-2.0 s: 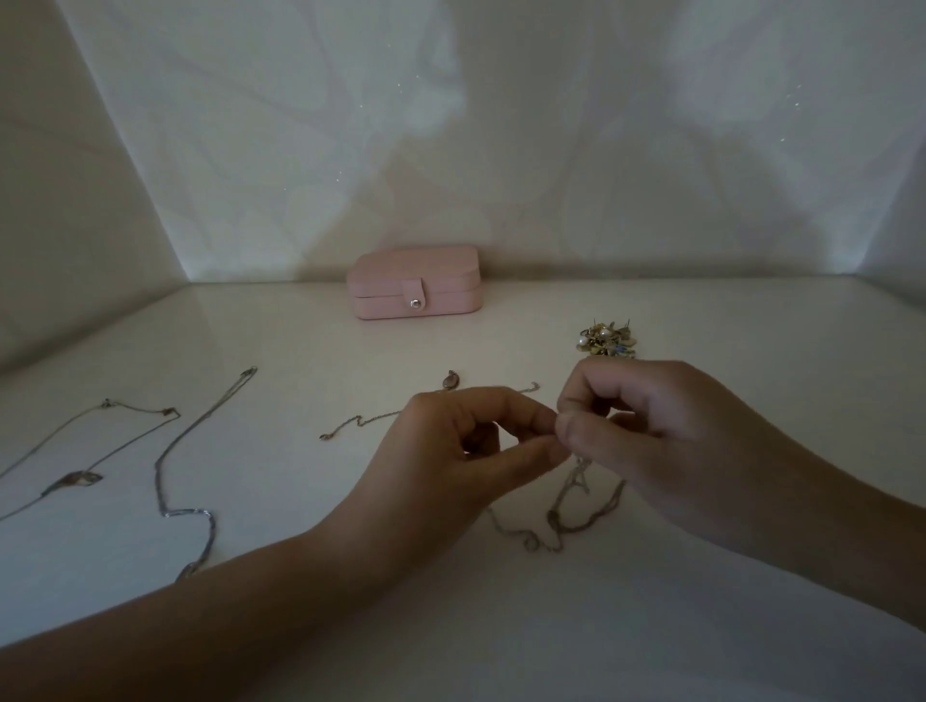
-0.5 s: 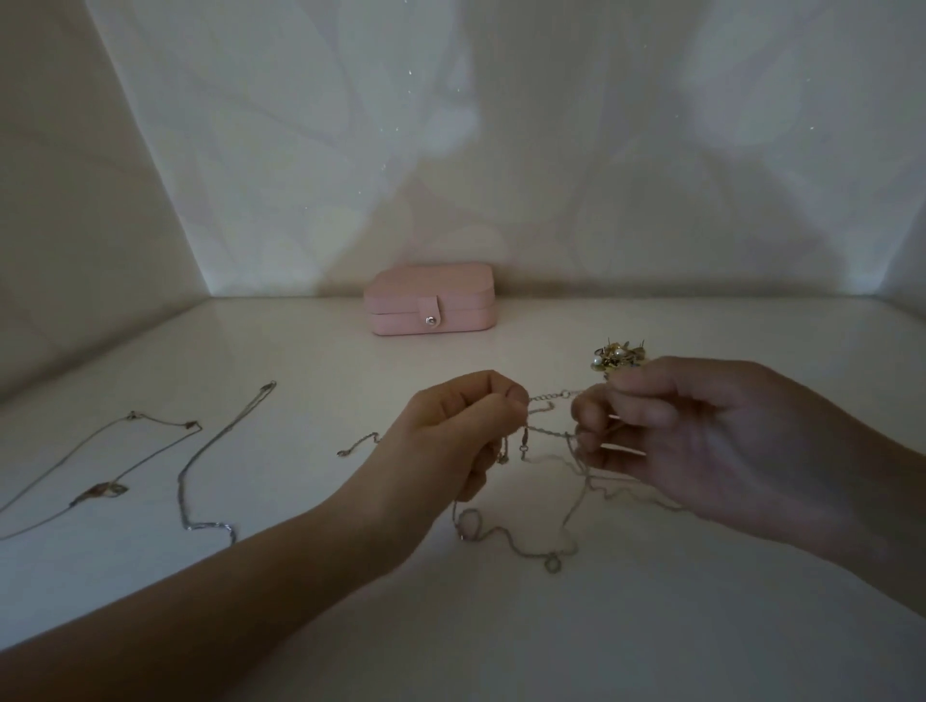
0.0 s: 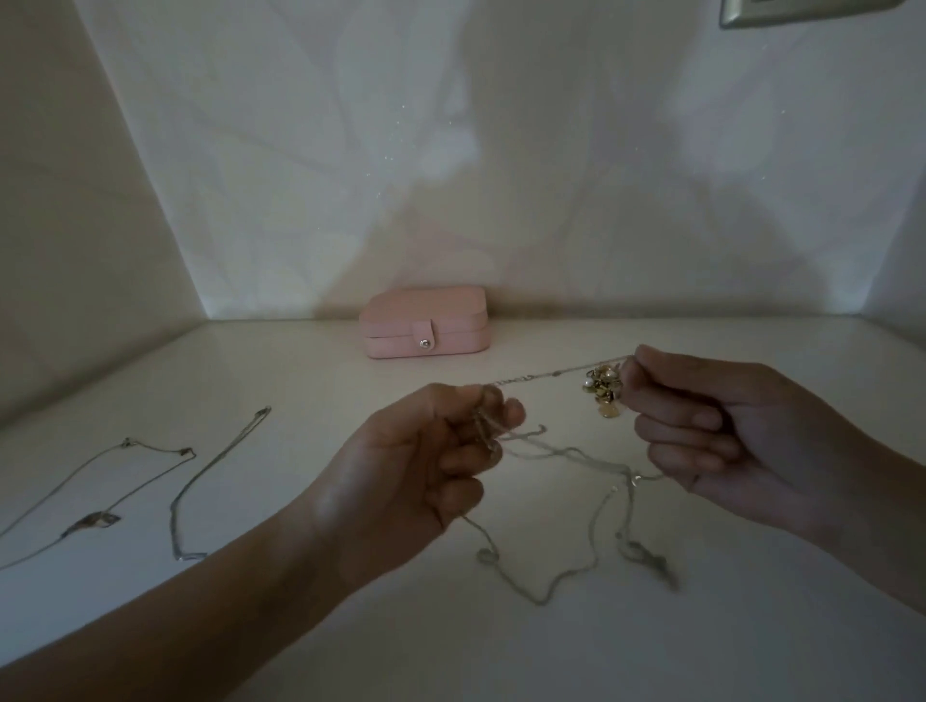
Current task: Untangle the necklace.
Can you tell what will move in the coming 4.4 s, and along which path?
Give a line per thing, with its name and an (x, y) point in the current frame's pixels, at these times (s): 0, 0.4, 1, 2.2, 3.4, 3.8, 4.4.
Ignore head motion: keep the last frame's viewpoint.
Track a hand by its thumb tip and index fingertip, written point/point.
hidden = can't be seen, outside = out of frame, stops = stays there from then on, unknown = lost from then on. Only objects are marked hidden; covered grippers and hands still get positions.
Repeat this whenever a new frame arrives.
chain necklace with bar pendant: (586, 514) (580, 426) (541, 465) (659, 418) (523, 558) (511, 559) (511, 559)
short thin chain bracelet: (496, 427) (489, 422) (414, 440) (308, 332) (266, 383) stops
thin necklace with small round pendant: (452, 435) (452, 435) (452, 435) (452, 435) (452, 435) (452, 435) (416, 424)
left hand: (500, 418)/(494, 409) (452, 378)/(479, 406) (399, 381)/(414, 405) (343, 189)/(303, 220) (361, 558)/(374, 582) (396, 487)/(412, 432) (351, 482)/(334, 425)
right hand: (643, 359)/(633, 382) (679, 340)/(628, 355) (739, 306)/(686, 283) (514, 275)/(536, 315) (593, 495)/(615, 498) (492, 441)/(472, 416) (513, 413)/(526, 404)

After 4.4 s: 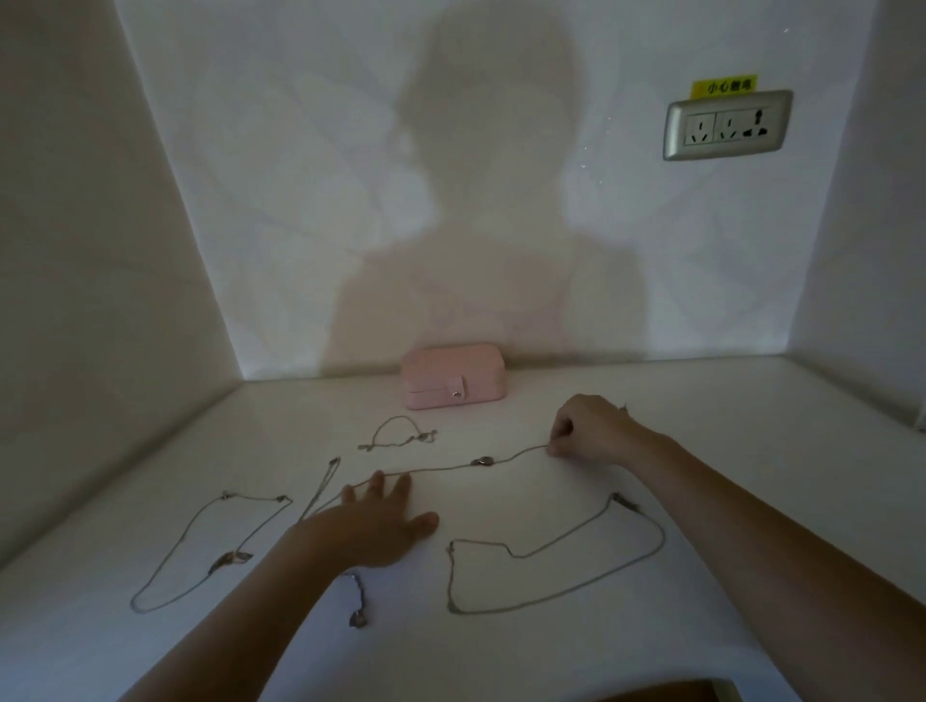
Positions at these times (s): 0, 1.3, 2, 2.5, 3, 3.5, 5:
thin necklace with small round pendant: (470, 463) (464, 465) (443, 477) (432, 482) (435, 496) (425, 503) (477, 463)
left hand: (432, 512)/(402, 468) (433, 435)/(448, 451) (333, 503)/(324, 502) (311, 532)/(300, 528) (397, 470)/(393, 470) (401, 444)/(405, 451) (396, 488)/(402, 484)
right hand: (544, 449)/(551, 442) (513, 435)/(507, 439) (496, 375)/(491, 378) (446, 446)/(446, 451) (424, 439)/(434, 452) (419, 465)/(426, 473) (497, 408)/(505, 411)

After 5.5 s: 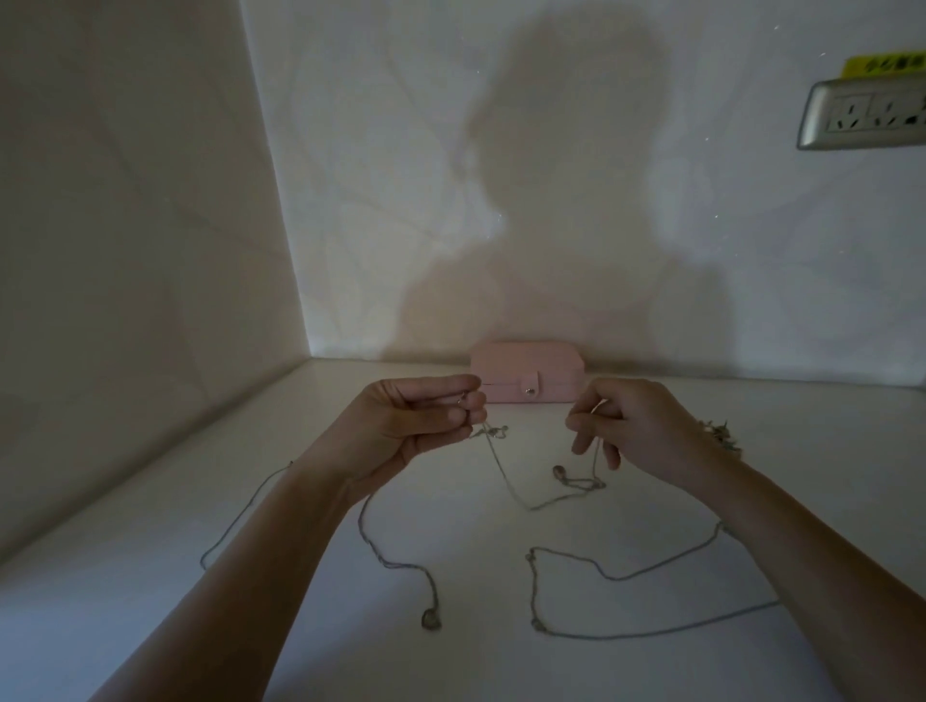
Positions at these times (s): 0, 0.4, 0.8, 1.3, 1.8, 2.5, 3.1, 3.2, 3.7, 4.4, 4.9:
thin necklace with small round pendant: (550, 481) (543, 482) (554, 481) (564, 488) (561, 486) (560, 488) (561, 486) (559, 487) (556, 487) (562, 503) (566, 506)
left hand: (462, 423)/(483, 387) (484, 414)/(489, 416) (532, 448)/(537, 461) (545, 450)/(562, 466) (549, 440)/(545, 460) (536, 425)/(538, 436) (536, 427)/(550, 442) (534, 425)/(550, 443) (534, 425)/(549, 442) (554, 404)/(555, 404) (558, 410)/(563, 410)
right hand: (568, 421)/(577, 427) (570, 405)/(566, 407) (560, 428)/(546, 423) (568, 439)/(557, 423) (549, 439)/(541, 434) (539, 423)/(538, 425) (563, 425)/(550, 404) (561, 419)/(552, 403) (551, 425)/(557, 411) (557, 420)/(562, 412) (570, 420)/(565, 395)

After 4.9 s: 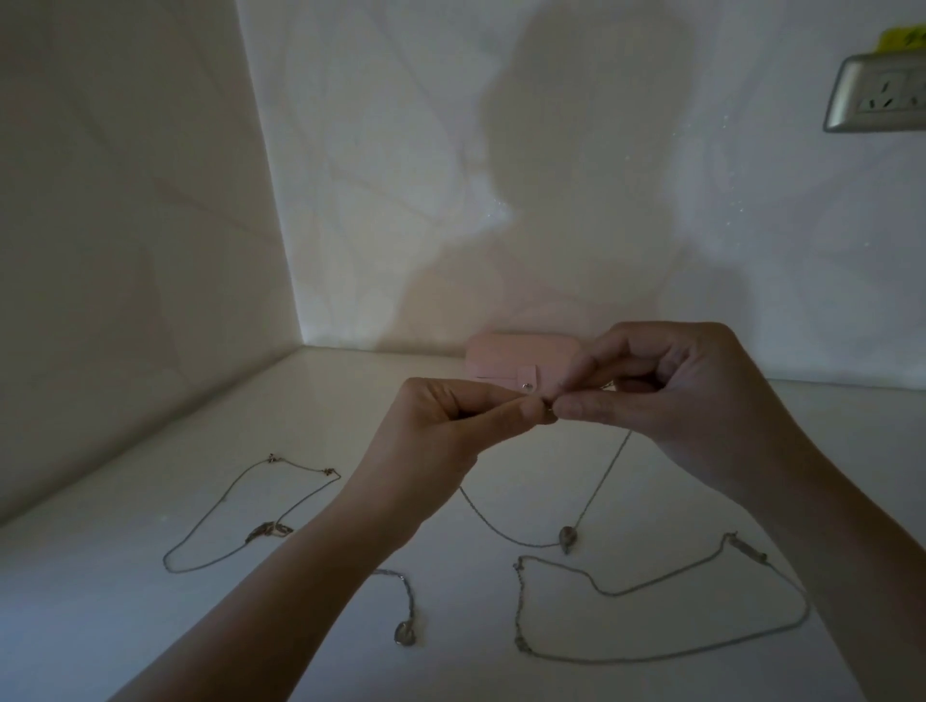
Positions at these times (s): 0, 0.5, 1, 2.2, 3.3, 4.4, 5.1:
left hand: (550, 406)/(557, 406) (516, 390)/(530, 408) (534, 392)/(541, 411) (540, 417)/(547, 417) (536, 412)/(542, 428) (535, 413)/(543, 418) (569, 411)/(578, 424)
right hand: (562, 418)/(558, 390) (551, 398)/(586, 375) (531, 421)/(573, 412) (559, 441)/(589, 406) (540, 411)/(599, 388) (537, 430)/(612, 394) (575, 434)/(649, 385)

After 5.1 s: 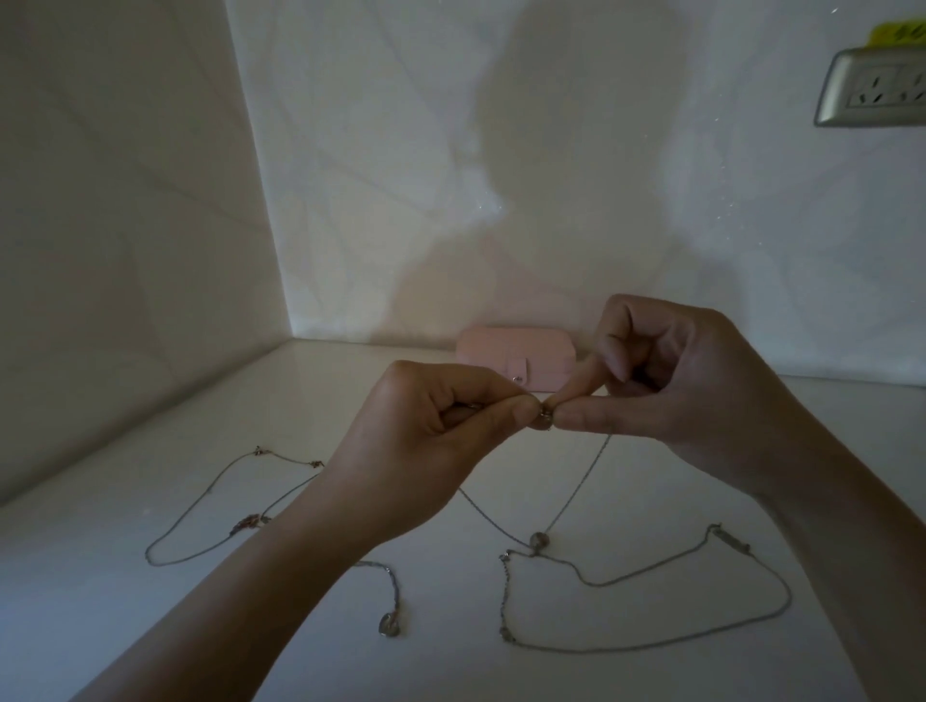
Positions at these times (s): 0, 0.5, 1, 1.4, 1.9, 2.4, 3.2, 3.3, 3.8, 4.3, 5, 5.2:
thin necklace with small round pendant: (538, 521) (535, 521) (528, 521) (522, 530) (526, 530) (523, 532) (519, 538) stops
left hand: (552, 403)/(562, 416) (527, 394)/(533, 419) (524, 403)/(519, 421) (514, 394)/(508, 417) (517, 391)/(526, 409) (523, 395)/(512, 423) (516, 409)/(514, 430) (519, 403)/(519, 420) (509, 437)/(495, 463) (514, 413)/(509, 428) (507, 415)/(509, 435) (516, 423)/(511, 443)
right hand: (558, 426)/(633, 377) (535, 416)/(620, 386) (513, 426)/(580, 406) (510, 425)/(576, 403) (525, 417)/(602, 398) (505, 426)/(567, 409) (504, 441)/(532, 429) (504, 446)/(528, 441) (510, 469)/(571, 434) (502, 454)/(557, 428) (493, 445)/(554, 431) (509, 453)/(571, 427)

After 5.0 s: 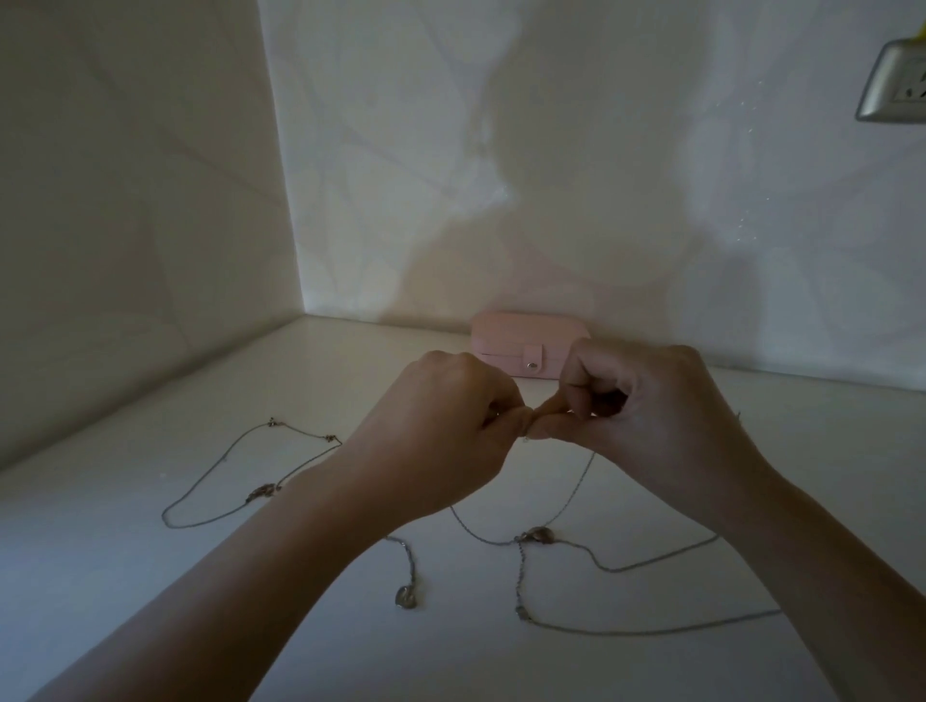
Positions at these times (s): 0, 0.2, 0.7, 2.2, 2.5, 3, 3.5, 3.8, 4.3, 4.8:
thin necklace with small round pendant: (532, 522) (535, 520) (544, 522) (561, 527) (563, 522) (564, 518) (556, 519) (559, 515) (559, 513) (592, 463)
left hand: (533, 396)/(532, 417) (544, 405)/(535, 425) (563, 406)/(554, 424) (586, 402)/(587, 414) (582, 387)/(583, 399) (589, 398)/(591, 420) (577, 415)/(563, 425) (585, 413)/(576, 405) (590, 418)/(593, 406) (515, 365)/(512, 384)
right hand: (524, 424)/(587, 413) (535, 435)/(601, 411) (560, 435)/(625, 399) (591, 441)/(664, 368) (605, 422)/(596, 388) (580, 429)/(583, 416) (573, 427)/(577, 420) (578, 406)/(577, 407) (584, 405)/(577, 405) (643, 386)/(653, 410)

